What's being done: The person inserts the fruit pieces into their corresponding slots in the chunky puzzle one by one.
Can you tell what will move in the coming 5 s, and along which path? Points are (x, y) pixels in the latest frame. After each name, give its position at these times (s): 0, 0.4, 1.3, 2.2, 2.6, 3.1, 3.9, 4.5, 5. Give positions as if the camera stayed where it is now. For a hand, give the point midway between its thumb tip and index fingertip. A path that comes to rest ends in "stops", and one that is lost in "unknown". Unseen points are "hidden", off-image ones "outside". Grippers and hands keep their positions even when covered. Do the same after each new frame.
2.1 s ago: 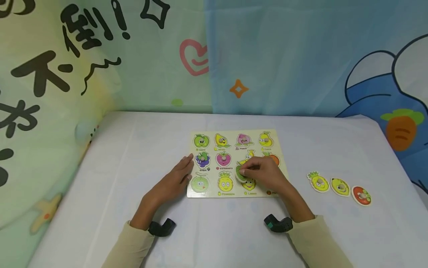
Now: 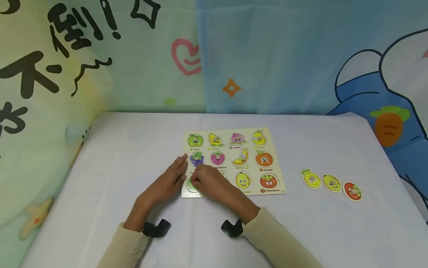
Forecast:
yellow pineapple puzzle piece: (311, 179) (311, 179) (311, 179) (311, 179) (311, 179) (311, 178) (289, 170) (248, 173) (229, 178)
right hand: (202, 180) (208, 180) (248, 170) (299, 167) (316, 170) (314, 176) (296, 168) (256, 172) (237, 176)

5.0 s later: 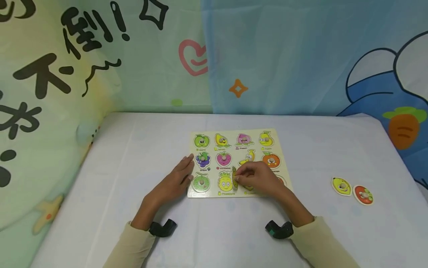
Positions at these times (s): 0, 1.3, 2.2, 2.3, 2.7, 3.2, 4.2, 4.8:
yellow pineapple puzzle piece: (235, 179) (225, 181) stops
right hand: (243, 177) (233, 178) (236, 179) (238, 179) (259, 176) (290, 172) (347, 180) (342, 184)

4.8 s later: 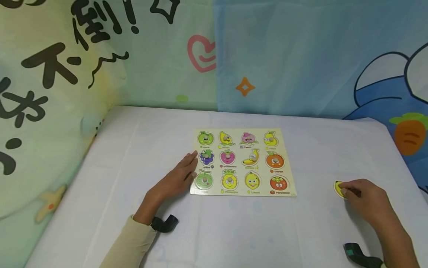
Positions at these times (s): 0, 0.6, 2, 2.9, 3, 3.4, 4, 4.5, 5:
yellow lemon puzzle piece: (342, 189) (320, 180) (256, 179) (253, 181) stops
right hand: (346, 187) (326, 178) (263, 177) (257, 179) (257, 180) (257, 180) (272, 177) (317, 173) (366, 185)

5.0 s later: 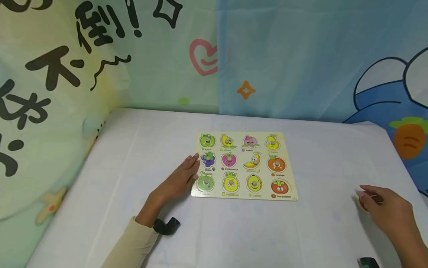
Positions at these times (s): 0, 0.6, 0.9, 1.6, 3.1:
red-orange persimmon puzzle piece: (366, 203) (365, 203) (360, 197) (320, 185) (279, 186)
right hand: (366, 188) (374, 202) (370, 197) (325, 182) (285, 184)

